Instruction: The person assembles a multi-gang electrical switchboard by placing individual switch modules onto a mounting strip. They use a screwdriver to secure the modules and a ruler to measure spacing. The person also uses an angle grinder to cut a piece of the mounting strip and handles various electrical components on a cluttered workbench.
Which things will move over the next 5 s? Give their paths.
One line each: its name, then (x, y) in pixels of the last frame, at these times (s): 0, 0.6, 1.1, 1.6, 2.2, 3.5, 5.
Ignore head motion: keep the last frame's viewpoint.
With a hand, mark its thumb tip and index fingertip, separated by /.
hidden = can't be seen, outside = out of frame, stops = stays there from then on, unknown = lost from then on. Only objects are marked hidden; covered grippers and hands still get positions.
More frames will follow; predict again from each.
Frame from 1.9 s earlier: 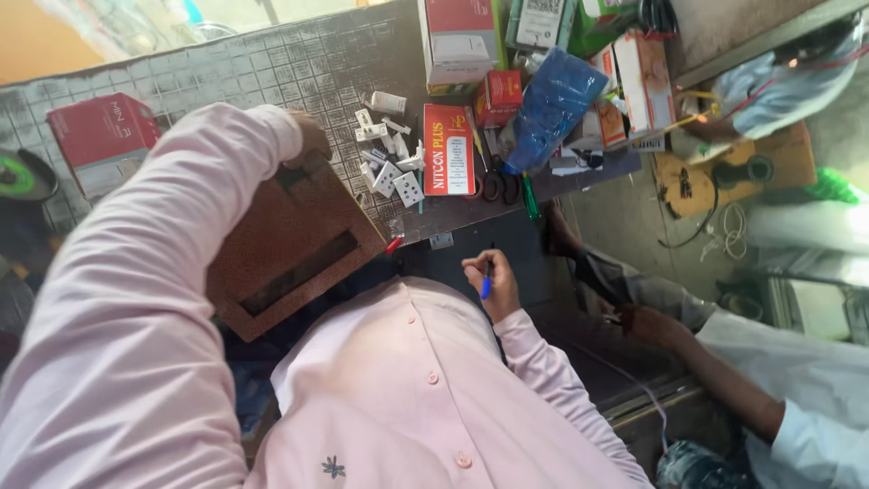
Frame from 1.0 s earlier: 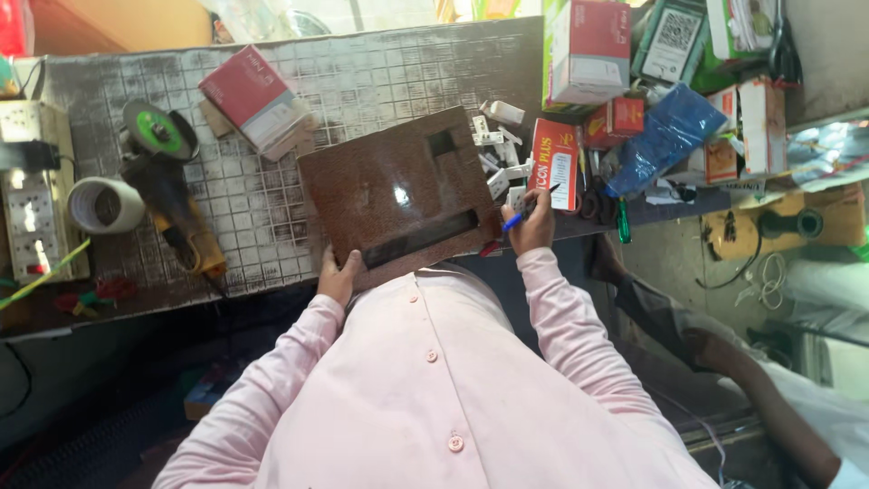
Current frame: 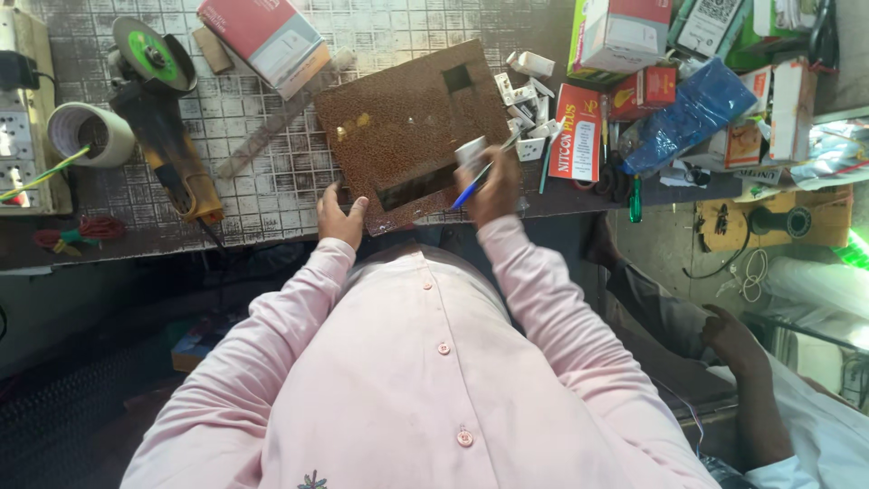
pen with blue cap: (481, 177) (420, 209) (418, 211) (530, 161) (520, 171) (566, 140) (550, 132)
white socket module: (471, 153) (399, 196) (389, 200) (386, 199) stops
white socket module: (531, 148) (531, 148) (531, 148) (527, 150) (496, 164) (478, 162) (478, 162)
left hand: (366, 195)/(335, 176) (407, 231)/(389, 183) (388, 224)/(372, 187) (397, 216)/(374, 177) (458, 201)/(459, 166) (461, 188)/(454, 171) (401, 213)/(387, 182)
right hand: (461, 170)/(482, 157) (411, 203)/(416, 195) (400, 209)/(412, 201) (536, 155)/(529, 140) (499, 161)/(517, 152) (552, 126)/(564, 113) (530, 131)/(554, 104)

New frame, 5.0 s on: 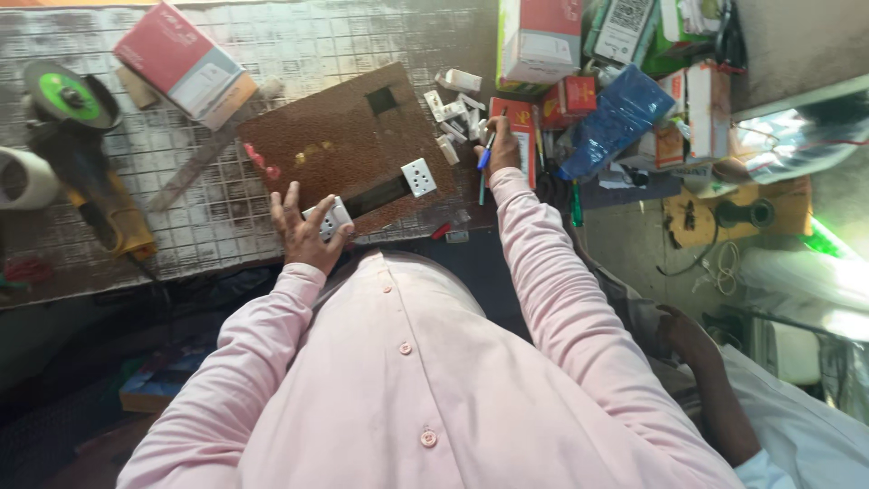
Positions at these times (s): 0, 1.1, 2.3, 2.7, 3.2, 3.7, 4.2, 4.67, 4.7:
pen with blue cap: (490, 144) (376, 216) (386, 215) (477, 145) (482, 130) (400, 218) (470, 132) (483, 120) (485, 121)
left hand: (351, 232)/(334, 202) (362, 230)/(347, 197) (371, 230)/(355, 193) (373, 226)/(354, 194) (371, 227)/(349, 188) (380, 225)/(370, 187) stops
right hand: (473, 144)/(491, 118) (364, 212)/(369, 195) (371, 209)/(380, 200) (465, 137)/(476, 123) (481, 105)/(487, 96) (384, 204)/(393, 194) (463, 116)/(470, 105) (479, 103)/(484, 93) (478, 107)/(486, 94)

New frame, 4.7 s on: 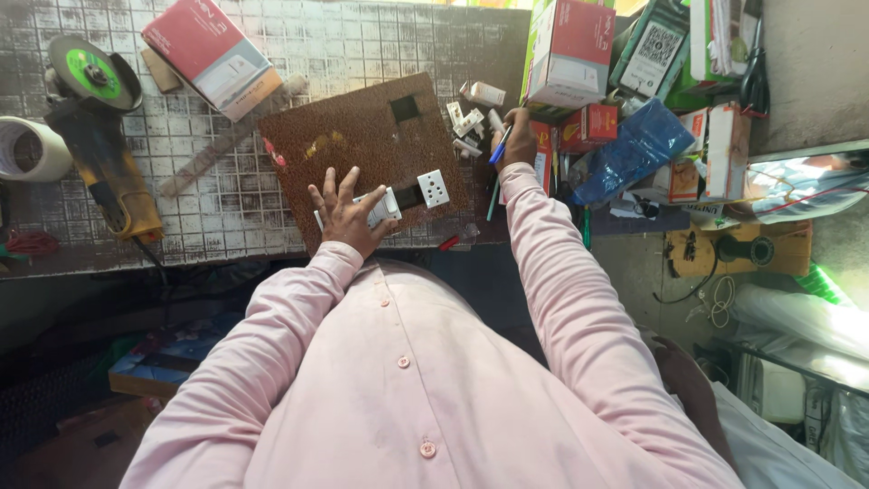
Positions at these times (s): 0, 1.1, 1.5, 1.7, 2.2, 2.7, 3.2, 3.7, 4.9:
pen with blue cap: (505, 137) (435, 216) (432, 219) (508, 173) (480, 139) (471, 202) (414, 229) (488, 149) (426, 225)
white module with red indicator: hidden (403, 199) (415, 184) (499, 159) (501, 152) (502, 145) stops
white switch module: hidden hidden hidden hidden hidden (455, 169) (396, 196) stops
left hand: (394, 227)/(384, 192) (403, 221)/(393, 185) (407, 221)/(391, 174) (438, 171)/(441, 135) (468, 112)/(470, 96) (392, 134)/(395, 128) (393, 219)/(392, 183) (408, 221)/(398, 183) (403, 221)/(393, 186)
right hand: (500, 123)/(509, 111) (420, 202)/(429, 192) (422, 196)/(435, 187) (494, 162)/(512, 155) (474, 122)/(485, 109) (469, 183)/(475, 172) (409, 222)/(406, 213) (474, 128)/(483, 123) (413, 215)/(413, 206)

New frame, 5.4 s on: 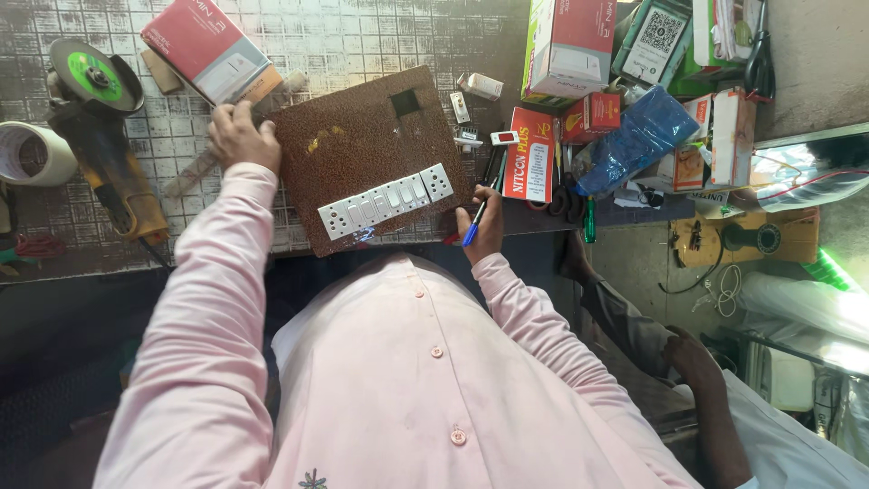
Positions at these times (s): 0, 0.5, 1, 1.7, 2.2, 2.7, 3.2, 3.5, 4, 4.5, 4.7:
brown board with cutouts: (369, 160) (344, 161) (379, 149) (384, 150) (378, 151) stops
pen with blue cap: (479, 215) (452, 162) (465, 90) (477, 215) (471, 228) (476, 218) (459, 165) (455, 153) (446, 122) (433, 91) (430, 97)
steel ruler: (201, 166) (201, 166) (201, 166) (258, 162) (398, 162) stops
white socket module: (335, 220) (347, 235) (437, 190) (441, 189) (435, 200) stops
white socket module: (436, 182) (412, 151) (405, 86) (407, 86) (409, 96) stops
white switch module: (354, 213) (360, 220) (433, 170) (434, 169) (430, 180) stops
white switch module: (367, 208) (368, 210) (430, 158) (431, 157) (427, 167) stops
white switch module: (380, 204) (376, 198) (426, 145) (426, 144) (423, 154) stops
white switch module: (392, 198) (385, 188) (421, 132) (422, 131) (420, 142) stops
white switch module: (405, 193) (393, 177) (418, 120) (417, 118) (417, 129) stops
white switch module: (417, 189) (401, 167) (414, 106) (414, 106) (414, 116) stops
left hand: (274, 119)/(253, 102) (258, 182)/(239, 167) (304, 212)/(296, 212) (272, 193)/(254, 201) (400, 200)/(382, 176) (407, 218)/(387, 161) stops
right hand: (460, 210)/(478, 192) (444, 157)/(451, 140) (445, 77)/(455, 65) (461, 206)/(473, 196) (453, 218)/(465, 209) (460, 206)/(470, 196) (452, 158)/(453, 142) (453, 144)/(452, 129) (444, 113)/(441, 92) (431, 83)/(423, 67) (425, 87)/(418, 71)

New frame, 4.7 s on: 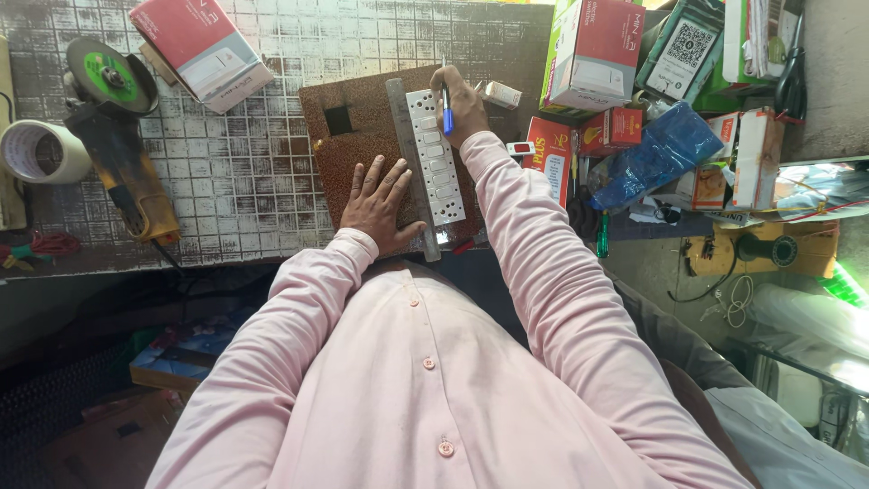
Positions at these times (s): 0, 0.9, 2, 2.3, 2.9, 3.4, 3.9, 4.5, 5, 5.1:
pen with blue cap: (447, 103) (465, 129) (444, 104) (443, 107) (473, 143) (474, 211) (509, 163) (481, 81) (473, 83) (472, 87)
steel ruler: (413, 170) (412, 169) (412, 168) (410, 169) (414, 191) (414, 200) (414, 194) (422, 183) stops
left hand: (423, 226)/(406, 169) (424, 227)/(405, 169) (420, 221)/(405, 169) (417, 184)/(410, 142) (441, 167)/(421, 91) (428, 208)/(421, 107) (432, 213)/(423, 108) (442, 212)/(433, 110) stops
right hand: (442, 92)/(435, 77) (461, 122)/(459, 108) (441, 110)/(431, 81) (441, 109)/(430, 81) (459, 127)/(470, 105) (453, 210)/(476, 187) (492, 138)/(483, 136) (460, 78)/(469, 82) (453, 85)/(462, 85) (452, 86)/(461, 87)

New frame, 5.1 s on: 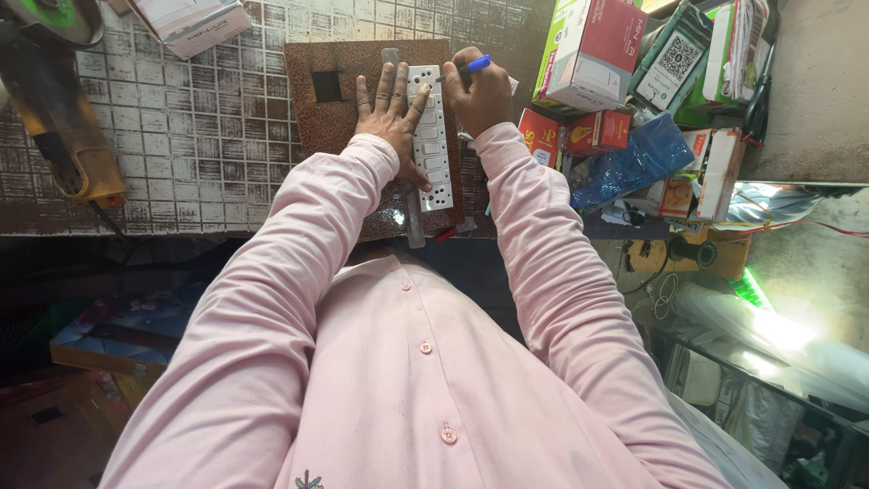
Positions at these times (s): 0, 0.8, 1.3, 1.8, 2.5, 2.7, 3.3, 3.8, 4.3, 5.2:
pen with blue cap: (467, 68) (442, 66) (443, 66) (478, 80) (480, 93) (478, 99) (474, 107) (476, 117) (482, 122) (478, 141)
right hand: (447, 65)/(456, 66) (421, 62)/(430, 62) (424, 60)/(431, 61) (457, 76)/(464, 81) (459, 88)/(464, 91) (456, 95)/(463, 97) (454, 99)/(460, 103) (456, 112)/(463, 116) (460, 119)/(466, 122) (459, 133)/(465, 136)

